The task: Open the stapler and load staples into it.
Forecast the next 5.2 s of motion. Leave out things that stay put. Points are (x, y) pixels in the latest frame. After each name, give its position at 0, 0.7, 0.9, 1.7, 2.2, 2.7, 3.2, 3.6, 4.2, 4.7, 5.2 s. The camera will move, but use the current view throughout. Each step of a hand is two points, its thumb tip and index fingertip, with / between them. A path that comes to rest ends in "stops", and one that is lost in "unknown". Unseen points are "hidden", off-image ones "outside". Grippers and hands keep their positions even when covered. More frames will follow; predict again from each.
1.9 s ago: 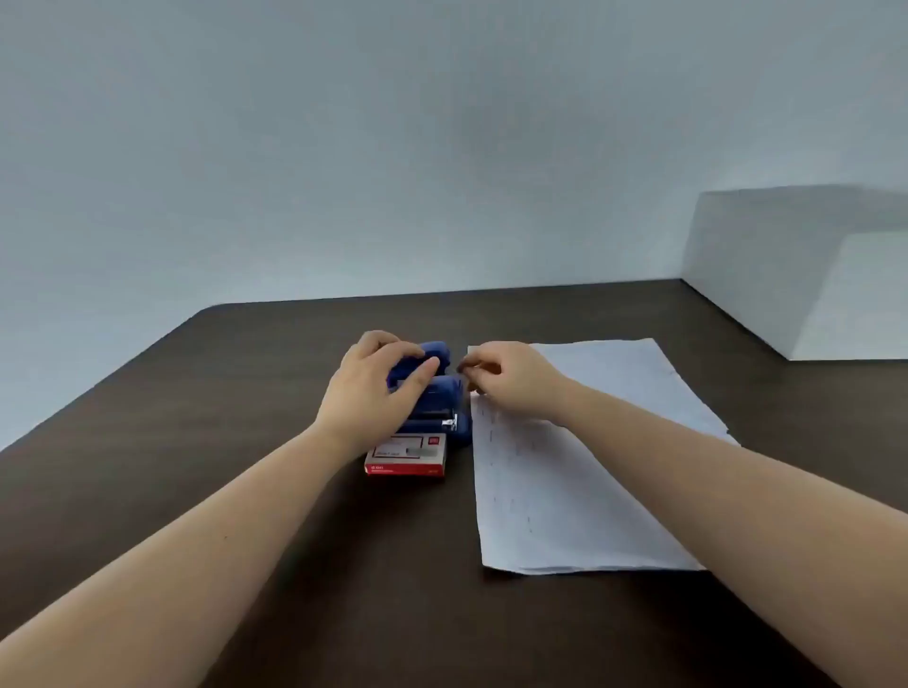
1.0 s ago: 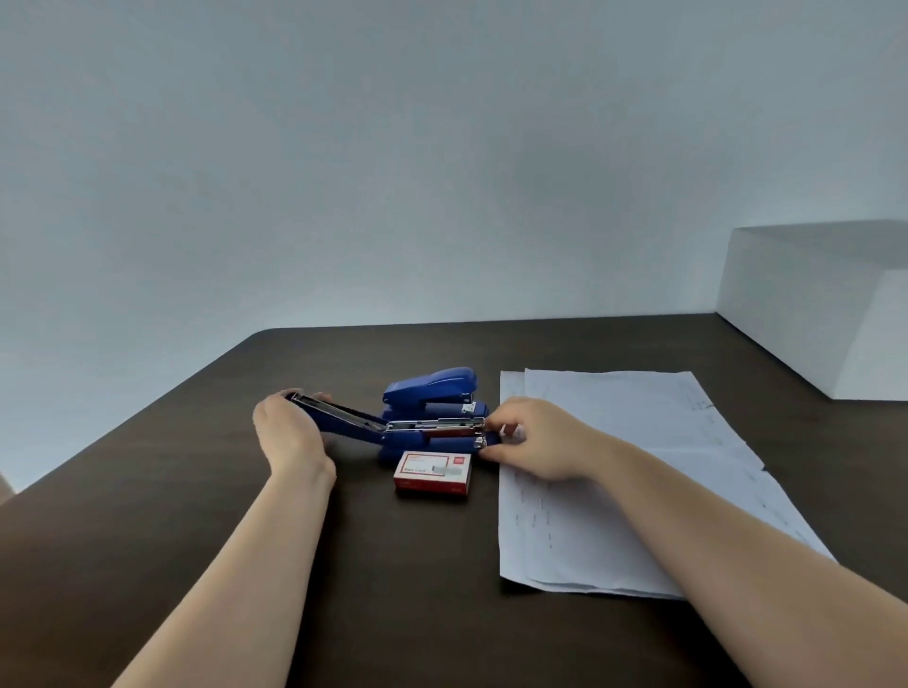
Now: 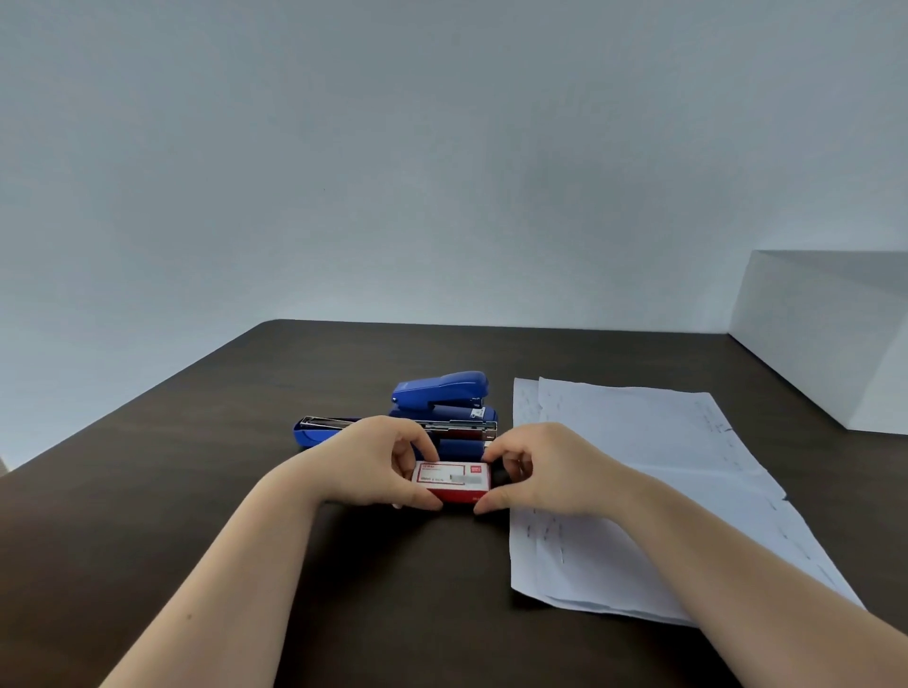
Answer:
blue stapler: (445, 438) (445, 438) (445, 438) (445, 438) (445, 438) (445, 438) (437, 442) (428, 443) stops
strip of staples: hidden hidden hidden (480, 477) (480, 460) (475, 458) (484, 412) (465, 421) (464, 422) hidden hidden
left hand: (447, 502)/(444, 463) (418, 505)/(416, 464) (419, 504)/(419, 463) (421, 502)/(419, 463) (423, 501)/(420, 461) (425, 500)/(422, 461) (413, 419)/(401, 412) (380, 391)/(373, 390) (389, 442)/(380, 427) (363, 440)/(346, 407) (403, 384)/(389, 354)
right hand: (467, 501)/(472, 456) (480, 484)/(479, 448) (478, 479)/(460, 466) (474, 484)/(473, 472) (484, 454)/(457, 445) (482, 461)/(463, 442) (495, 410)/(479, 406) (469, 412)/(467, 421) (468, 415)/(465, 424) (480, 435)/(464, 405) (478, 435)/(452, 422)

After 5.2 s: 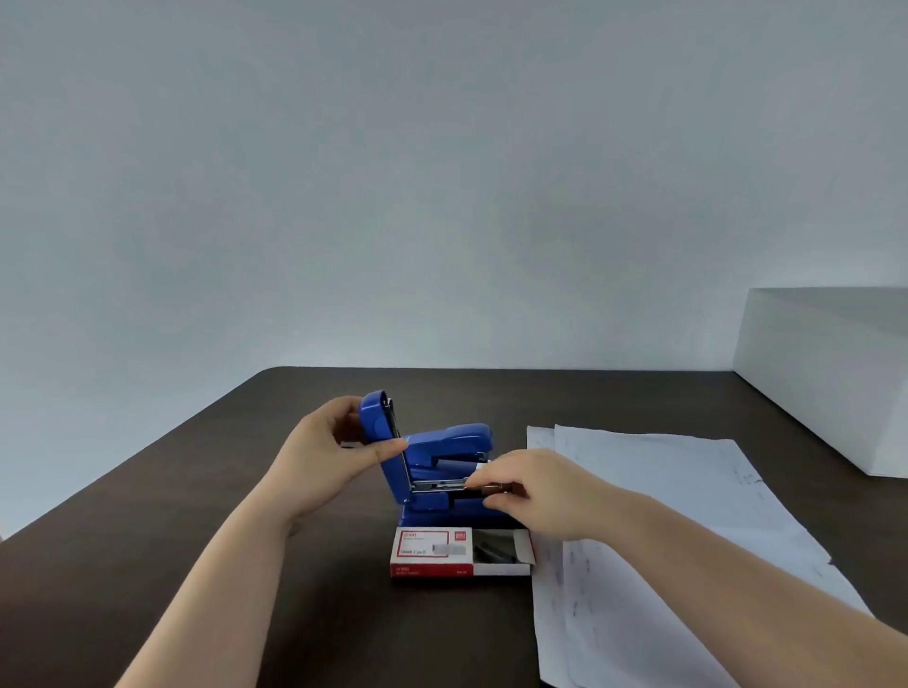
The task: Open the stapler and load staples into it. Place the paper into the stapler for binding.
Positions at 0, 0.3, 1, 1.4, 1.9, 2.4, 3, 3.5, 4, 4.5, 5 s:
blue stapler: (433, 496) (449, 490) (493, 485) (493, 486) (492, 487) (487, 488) (490, 487) (492, 494) (492, 500) (472, 505) (466, 508)
white paper sheets: (681, 546) (681, 546) (681, 546) (678, 552) (672, 534) (634, 540) (621, 539) stops
left hand: (405, 443)/(391, 412) (458, 448)/(456, 417) (511, 493)/(510, 461) (505, 494)/(505, 454) (505, 495)/(507, 456) (500, 500)/(504, 460) (502, 434)/(492, 474) (507, 462)/(506, 479) (509, 460)/(507, 474) (537, 464)/(510, 490) (529, 465)/(512, 481)
right hand: (485, 494)/(457, 480) (498, 477)/(477, 451) (606, 428)/(603, 414) (603, 431)/(594, 424) (574, 404)/(573, 410) (539, 415)/(536, 424) (529, 420)/(524, 431) (533, 418)/(528, 433) (535, 425)/(530, 434) stops

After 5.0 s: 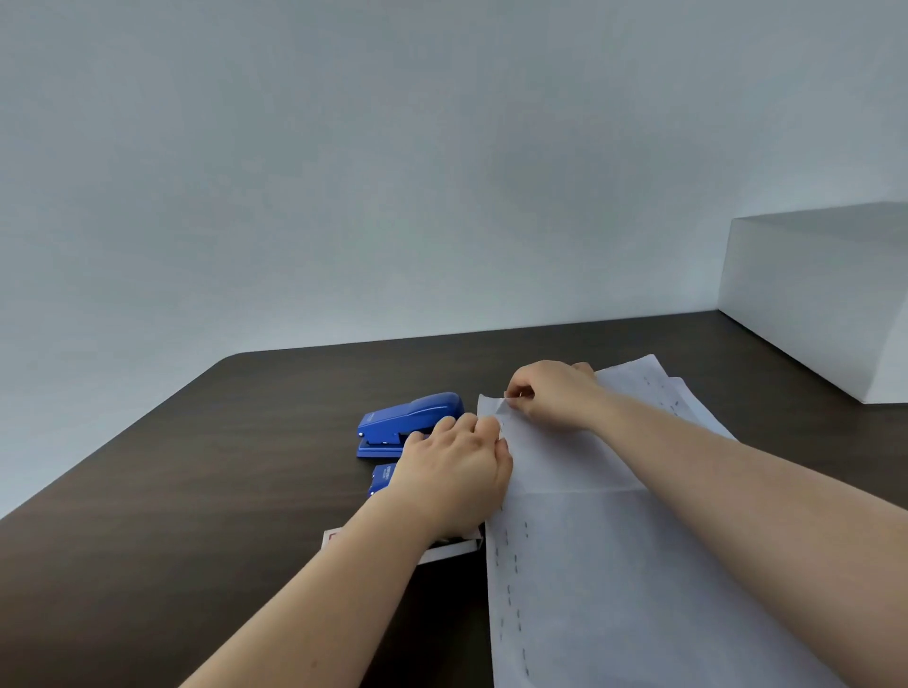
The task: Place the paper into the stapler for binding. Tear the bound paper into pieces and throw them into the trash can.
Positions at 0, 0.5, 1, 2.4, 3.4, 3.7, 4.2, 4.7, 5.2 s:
blue stapler: (426, 488) (457, 482) (438, 498) stops
white paper sheets: (610, 499) (652, 510) (752, 571) (697, 565) outside outside outside outside outside
left hand: (500, 432)/(484, 450) (500, 396)/(496, 421) (563, 431)/(553, 477) (561, 459)/(564, 439) (786, 573)/(758, 574) (891, 583)/(846, 461) outside unknown
right hand: (511, 389)/(506, 398) (563, 369)/(554, 382) (570, 358)/(562, 359) (844, 462)/(769, 421) outside outside outside outside outside

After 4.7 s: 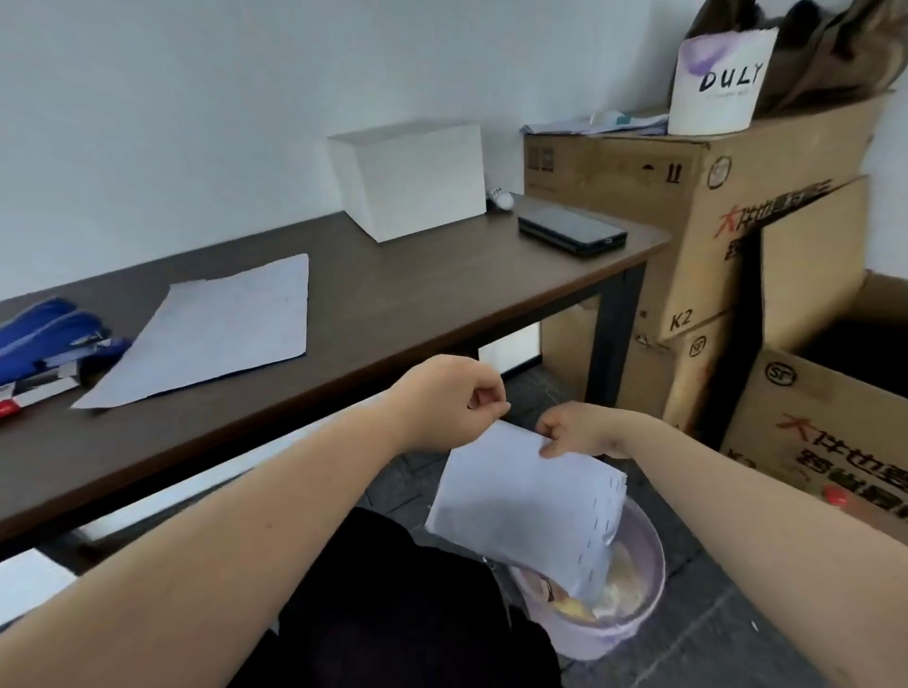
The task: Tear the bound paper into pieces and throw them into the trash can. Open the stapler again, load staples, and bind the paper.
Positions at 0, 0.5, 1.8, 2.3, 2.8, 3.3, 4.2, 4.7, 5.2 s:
blue stapler: (54, 349) (54, 349) (54, 349) (64, 342) (110, 327) (140, 292) (130, 281) (111, 277) (111, 277)
white paper sheets: (528, 506) (565, 524) hidden hidden hidden hidden hidden hidden hidden
white paper sheets: (213, 329) (213, 329) (213, 329) (231, 342) (220, 309) stops
left hand: (504, 402)/(498, 411) (507, 459)/(501, 468) (125, 295)/(148, 297) (56, 323)/(49, 318) (111, 288)/(85, 302) (133, 265)/(119, 273) (107, 260)/(102, 256) (106, 293)/(76, 315) (71, 262)/(60, 277)
right hand: (539, 457)/(539, 454) (588, 506)/(589, 499) (205, 282)/(224, 294) (139, 296)/(145, 304) (164, 298)/(170, 308) (171, 292)/(173, 302) (169, 295)/(170, 303) (164, 296)/(163, 302) (87, 341)/(120, 331)

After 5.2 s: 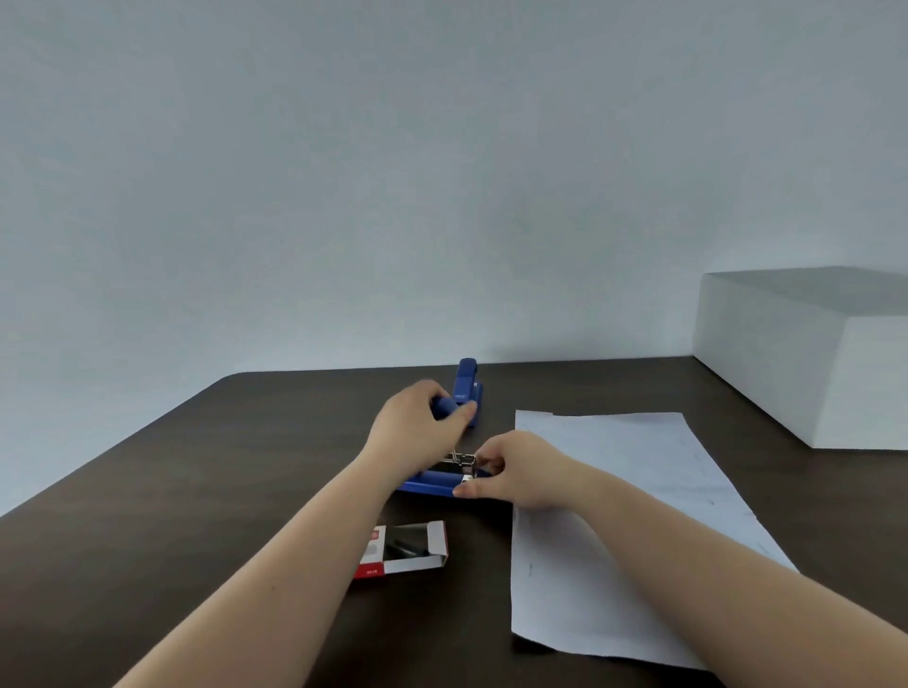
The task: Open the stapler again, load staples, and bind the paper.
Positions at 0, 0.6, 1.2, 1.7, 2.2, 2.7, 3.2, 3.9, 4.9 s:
blue stapler: (433, 468) (408, 474) (389, 480) stops
red and white staple box: (397, 549) (397, 549) (397, 549) (365, 547) (395, 542) stops
strip of staples: hidden hidden hidden hidden hidden hidden (416, 465) (442, 435) (436, 458)
left hand: (472, 398)/(454, 408) (294, 447)/(316, 438) (337, 412)/(348, 429) (393, 422)/(399, 439) (406, 429)/(408, 444) (408, 431)/(410, 445) (405, 425)/(409, 439) (420, 426)/(427, 420) (401, 446)/(406, 445)
right hand: (450, 488)/(480, 483) (463, 484)/(494, 486) (390, 534)/(400, 532) (395, 514)/(387, 515) (399, 518)/(392, 512) (403, 505)/(397, 512) (423, 456)/(410, 453) (448, 438)/(437, 421) (444, 452)/(426, 441)

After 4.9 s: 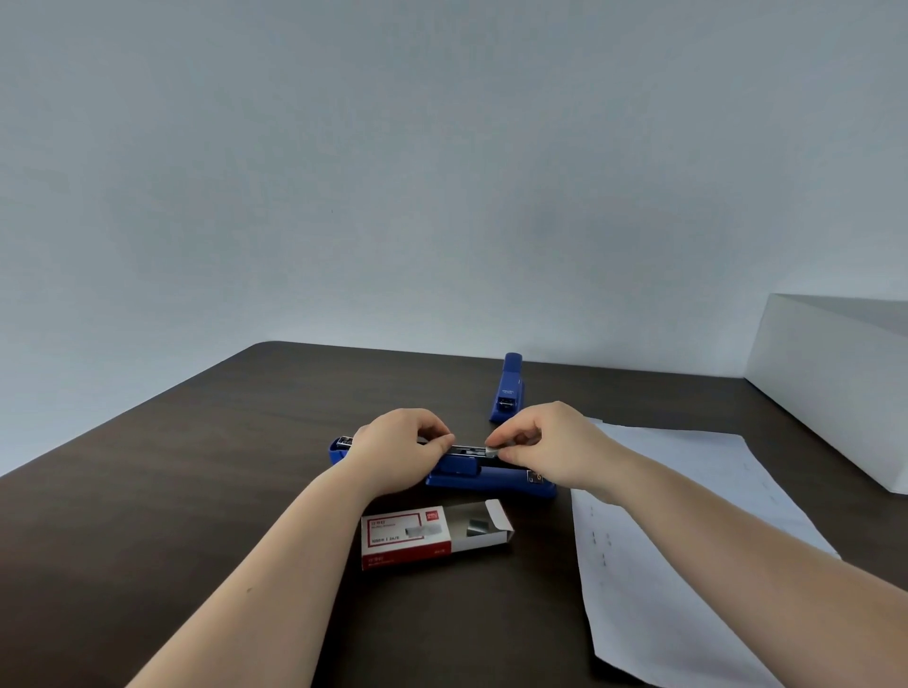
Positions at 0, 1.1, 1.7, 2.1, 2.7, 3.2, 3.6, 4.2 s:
blue stapler: (465, 471) (488, 465) (549, 453) (554, 460) (562, 471) (561, 477) (569, 484) (548, 485)
left hand: (452, 436)/(454, 435) (399, 448)/(387, 396) (570, 420)/(563, 387) (559, 442)/(563, 421) (559, 459)/(575, 432) (583, 453)/(584, 452) (603, 430)/(573, 470) (590, 445)/(570, 467)
right hand: (499, 448)/(479, 434) (565, 398)/(553, 411) (611, 414)/(618, 407) (606, 419)/(609, 419) (636, 395)/(635, 406) (595, 400)/(593, 409) (597, 403)/(592, 409) (565, 394)/(579, 416)

